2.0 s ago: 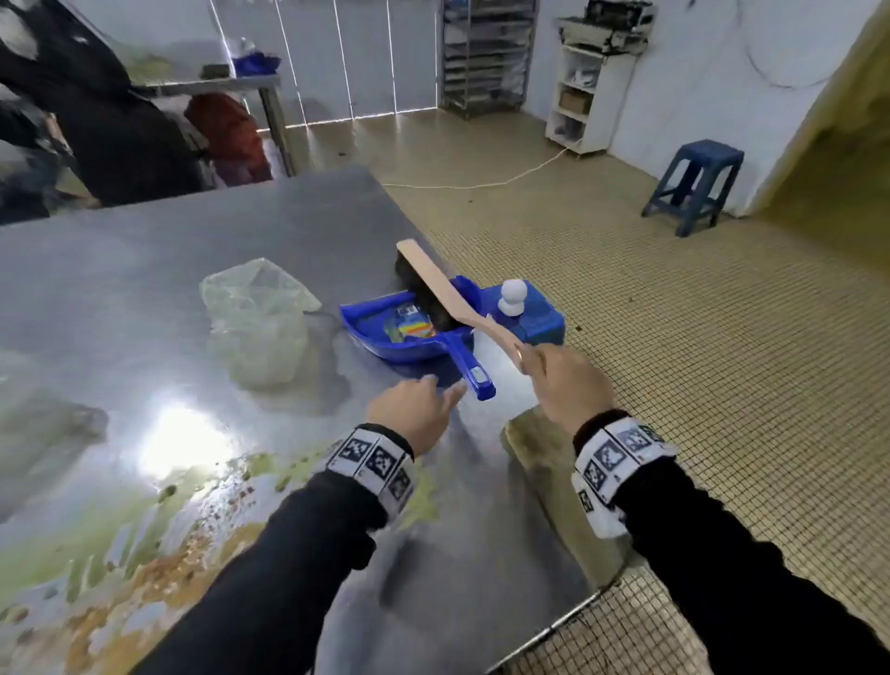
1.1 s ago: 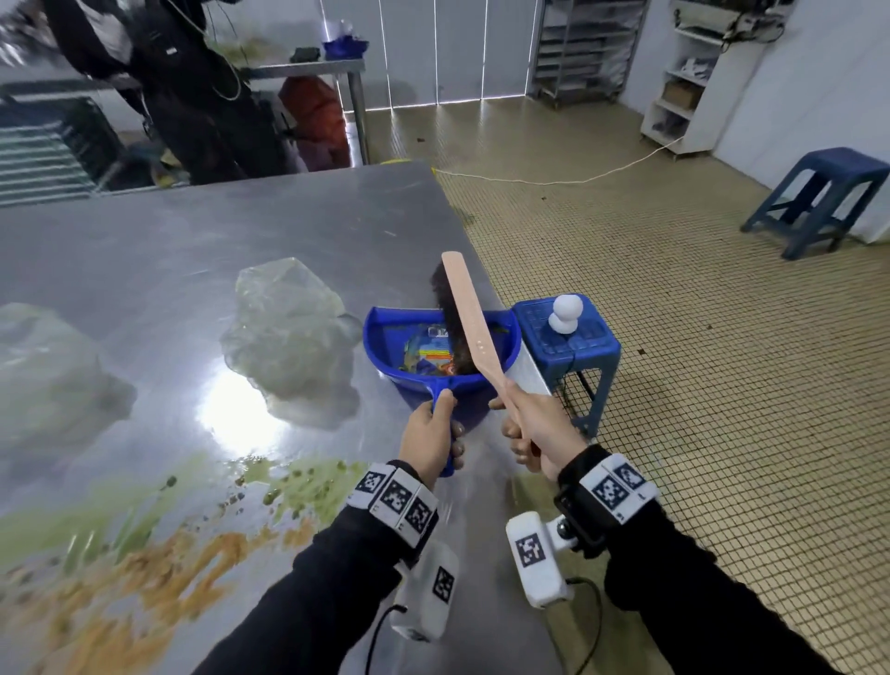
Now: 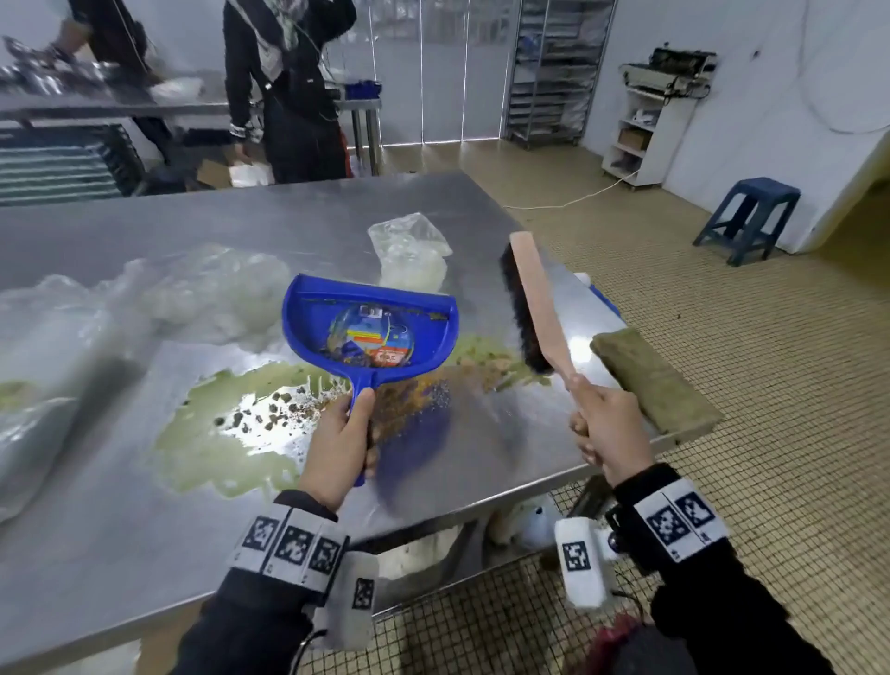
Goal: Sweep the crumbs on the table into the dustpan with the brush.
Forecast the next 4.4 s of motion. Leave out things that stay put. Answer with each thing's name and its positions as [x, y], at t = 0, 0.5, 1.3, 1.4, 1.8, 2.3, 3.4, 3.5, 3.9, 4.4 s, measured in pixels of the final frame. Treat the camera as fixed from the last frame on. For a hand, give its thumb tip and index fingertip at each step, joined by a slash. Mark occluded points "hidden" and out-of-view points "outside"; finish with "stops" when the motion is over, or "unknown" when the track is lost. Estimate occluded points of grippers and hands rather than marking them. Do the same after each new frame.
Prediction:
blue plastic dustpan: [369, 334] [349, 344] [288, 359] [278, 359] [244, 364] [192, 377] [99, 435] [92, 448] [35, 490] [21, 516]
pink hand brush with black bristles: [537, 309] [502, 387] [482, 375] [455, 384] [438, 371] [399, 370] [352, 374] [347, 372] [315, 380] [348, 387]
orange and brown crumbs: [389, 401] [389, 401] [389, 401] [371, 406] [359, 410] [356, 409] [357, 425] [355, 426] [349, 429] [347, 440]
left hand: [369, 389]/[375, 414] [351, 394]/[359, 423] [291, 398]/[303, 421] [280, 399]/[294, 419] [246, 405]/[266, 423] [195, 418]/[215, 429] [114, 486]/[145, 496] [108, 498]/[139, 509] [63, 547]/[101, 554] [53, 577]/[92, 579]
right hand: [574, 371]/[564, 397] [548, 439]/[540, 465] [521, 425]/[520, 461] [500, 436]/[510, 470] [489, 416]/[496, 443] [463, 396]/[468, 418] [441, 376]/[470, 393] [430, 376]/[456, 392] [401, 371]/[411, 386] [452, 388]/[475, 409]

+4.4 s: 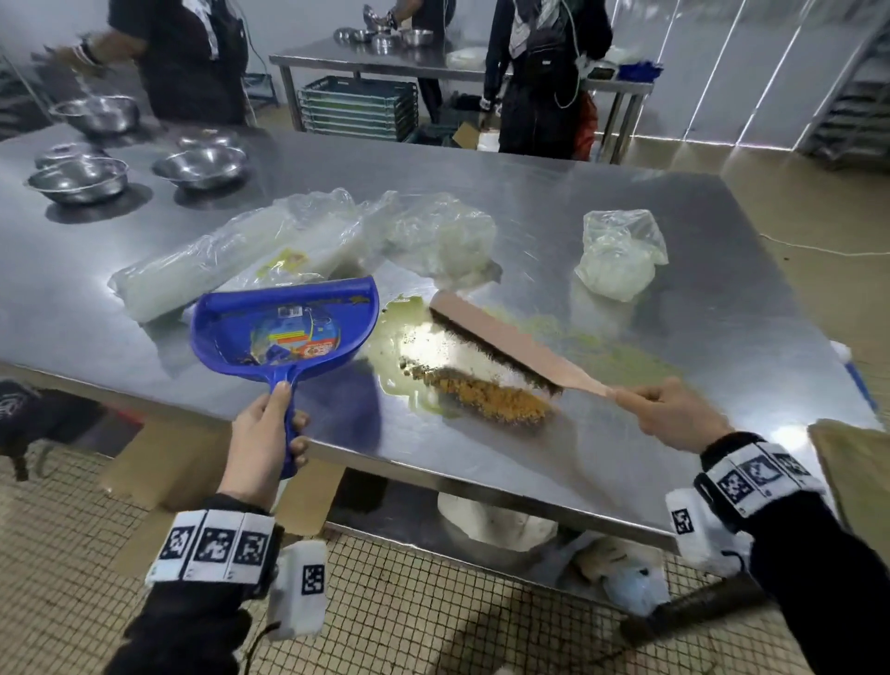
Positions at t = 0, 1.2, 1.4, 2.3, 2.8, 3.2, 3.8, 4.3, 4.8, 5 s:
blue plastic dustpan: [285, 333] [253, 367] [241, 374] [171, 552] [283, 592] [397, 535] [390, 522] [396, 533] [382, 542] [389, 537]
pink hand brush with black bristles: [510, 348] [498, 400] [458, 395] [446, 396] [448, 376] [441, 407] [420, 478] [408, 450] [390, 520] [405, 501]
orange and brown crumbs: [487, 397] [399, 417] [376, 414] [426, 435] [430, 421] [422, 438] [378, 552] [398, 552] [387, 566] [391, 553]
left hand: [285, 380]/[302, 394] [247, 416]/[253, 439] [236, 425]/[241, 449] [180, 631]/[200, 659] [261, 665]/outside [360, 588]/[362, 612] [346, 587]/[362, 593] [355, 595]/[365, 610] [351, 596]/[360, 614] [355, 598]/[368, 606]
right hand: [608, 393]/[625, 423] [511, 462]/[502, 495] [474, 454]/[465, 487] [515, 450]/[504, 456] [533, 415]/[531, 424] [531, 436]/[530, 454] [526, 524]/[530, 569] [521, 517]/[510, 515] [502, 576]/[496, 567] [510, 564]/[504, 539]

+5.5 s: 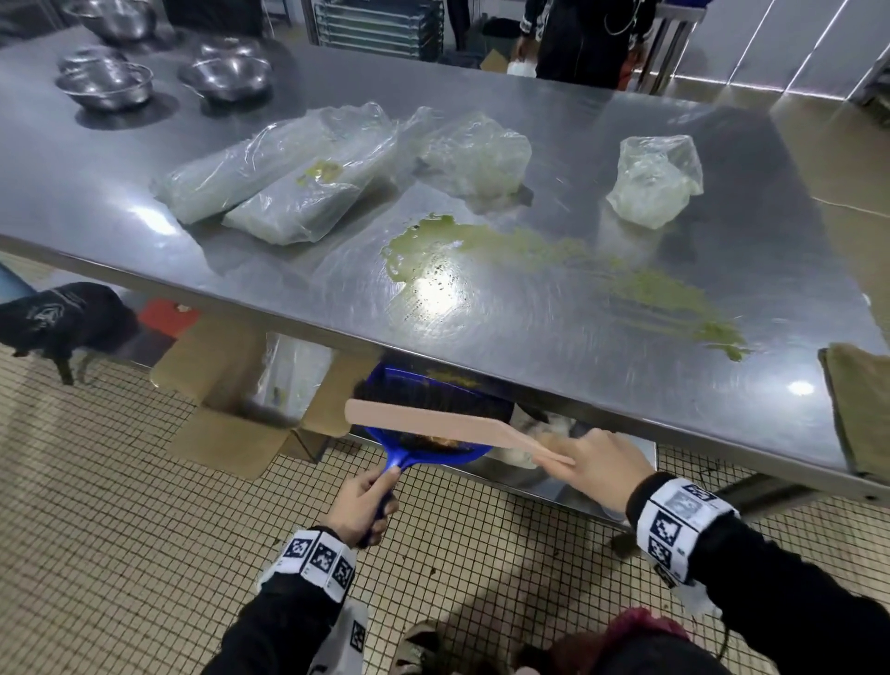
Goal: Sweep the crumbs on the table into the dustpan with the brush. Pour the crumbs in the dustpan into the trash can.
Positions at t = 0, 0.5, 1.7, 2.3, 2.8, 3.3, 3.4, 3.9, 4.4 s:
blue plastic dustpan: [428, 425] [431, 424] [424, 405] [417, 409] [407, 409] [375, 429] [382, 444] [540, 543] [806, 640]
pink hand brush with black bristles: [438, 423] [450, 408] [503, 264] [426, 381] [404, 420] [373, 407] [381, 415] [577, 529] outside
orange and brown crumbs: [442, 443] [443, 431] [432, 403] [427, 410] [399, 424] [372, 438] [379, 451] [532, 552] [816, 671]
left hand: [395, 466]/[397, 485] [400, 465]/[408, 480] [391, 451]/[398, 465] [386, 451]/[396, 463] [366, 452]/[374, 471] [320, 452]/[324, 469] [326, 461]/[328, 479] [477, 524]/[468, 541] [712, 592]/[705, 609]
right hand: [536, 451]/[532, 435] [536, 437]/[535, 424] [560, 317]/[589, 335] [529, 425]/[526, 432] [500, 472]/[493, 459] [423, 501]/[428, 487] [420, 522]/[429, 505] outside outside

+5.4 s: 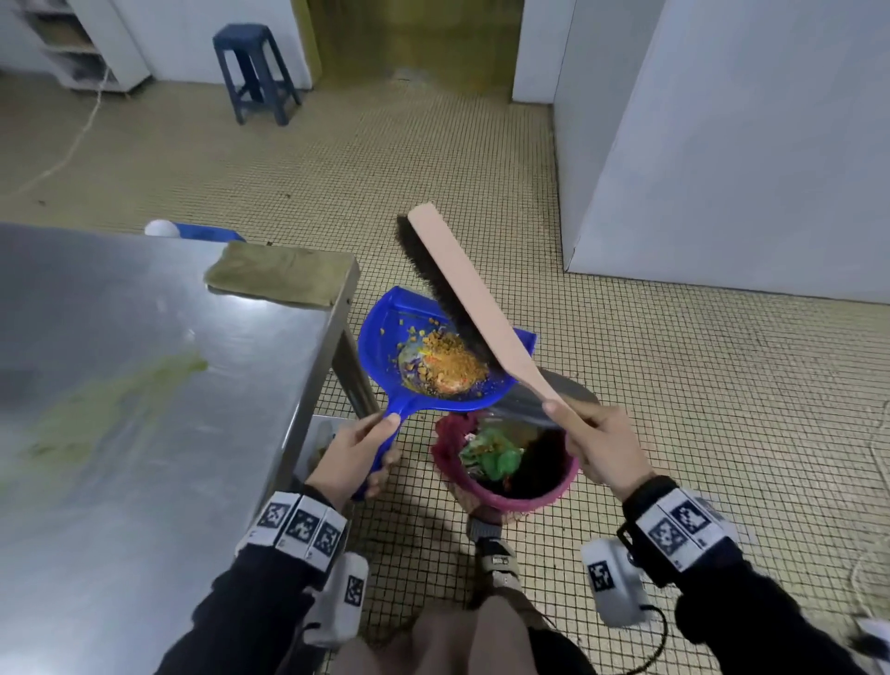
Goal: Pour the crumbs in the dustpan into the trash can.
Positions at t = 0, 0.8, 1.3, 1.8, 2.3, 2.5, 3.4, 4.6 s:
blue plastic dustpan: [434, 356] [450, 367] [446, 323] [421, 336] [464, 399] [484, 411] [499, 442] [498, 440]
pink hand brush with black bristles: [470, 299] [469, 324] [457, 285] [428, 298] [462, 385] [491, 405] [515, 441] [543, 432]
orange and brown crumbs: [445, 362] [452, 376] [444, 333] [417, 344] [492, 407] hidden hidden hidden
left hand: [397, 411]/[405, 429] [407, 419]/[417, 436] [409, 375]/[416, 384] [389, 388]/[402, 403] [437, 424]/[444, 439] [458, 429]/[464, 439] [480, 458]/[482, 468] [477, 448]/[481, 459]
right hand: [549, 401]/[538, 386] [544, 422]/[535, 408] [536, 367]/[526, 354] [508, 381]/[496, 375] [513, 443]/[506, 468] [533, 454]/[533, 477] [567, 479]/[568, 502] [574, 470]/[575, 486]

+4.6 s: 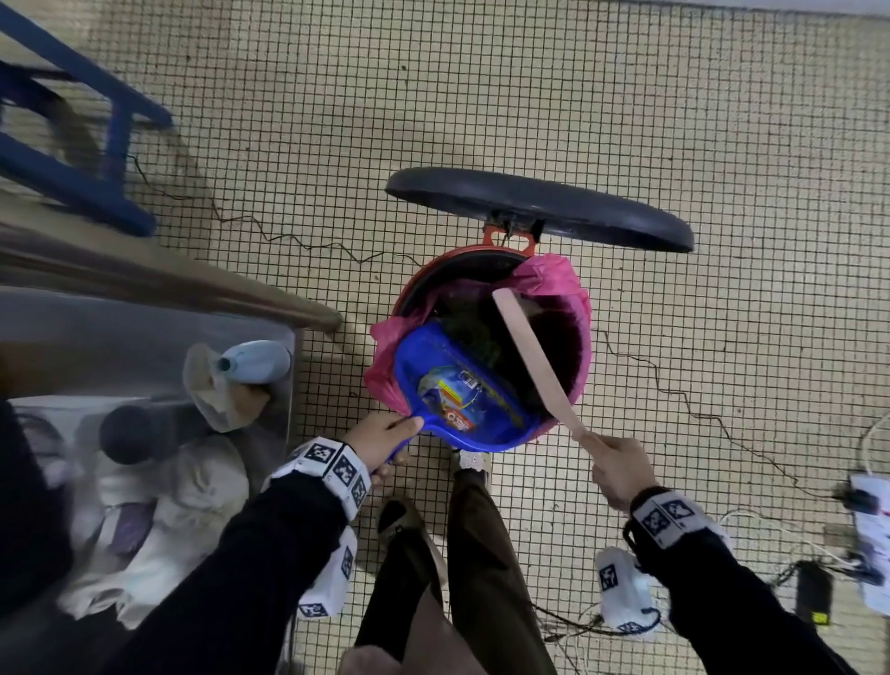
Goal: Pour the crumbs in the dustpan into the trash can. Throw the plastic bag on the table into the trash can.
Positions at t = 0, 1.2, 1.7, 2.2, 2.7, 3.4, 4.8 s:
blue plastic dustpan: [456, 394] [457, 397] [453, 394] [450, 400] [396, 376] hidden outside
pink hand brush with black bristles: [533, 359] [469, 376] [531, 367] [529, 358] [440, 302] hidden outside
left hand: [420, 416]/[428, 425] [421, 416]/[429, 422] [420, 421]/[425, 424] [414, 432]/[421, 437] [345, 459]/[369, 464] unknown
right hand: [576, 432]/[574, 442] [534, 433]/[535, 452] [574, 429]/[570, 439] [573, 430]/[567, 443] [520, 424]/[507, 441] unknown

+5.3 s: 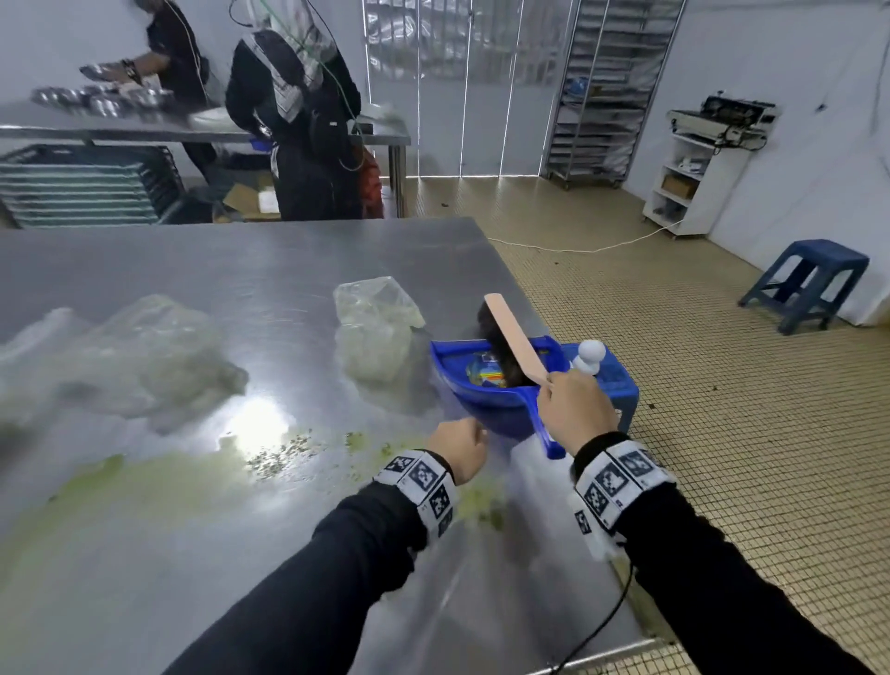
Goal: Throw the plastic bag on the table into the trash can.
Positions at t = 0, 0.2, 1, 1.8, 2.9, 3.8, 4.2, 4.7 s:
small clear plastic bag: [375, 330] [375, 330] [375, 330] [365, 325] [265, 435] outside outside outside
crumpled clear plastic bag: [153, 358] [153, 358] [153, 358] [151, 352] [36, 453] outside outside outside
left hand: [478, 425]/[477, 430] [414, 449]/[412, 449] [193, 430]/[184, 394] [218, 378]/[213, 329] [30, 489]/[3, 396] outside outside outside
right hand: [548, 383]/[552, 388] [480, 422]/[486, 423] [331, 417]/[347, 379] [346, 354]/[350, 326] [204, 492]/[256, 427] outside outside outside

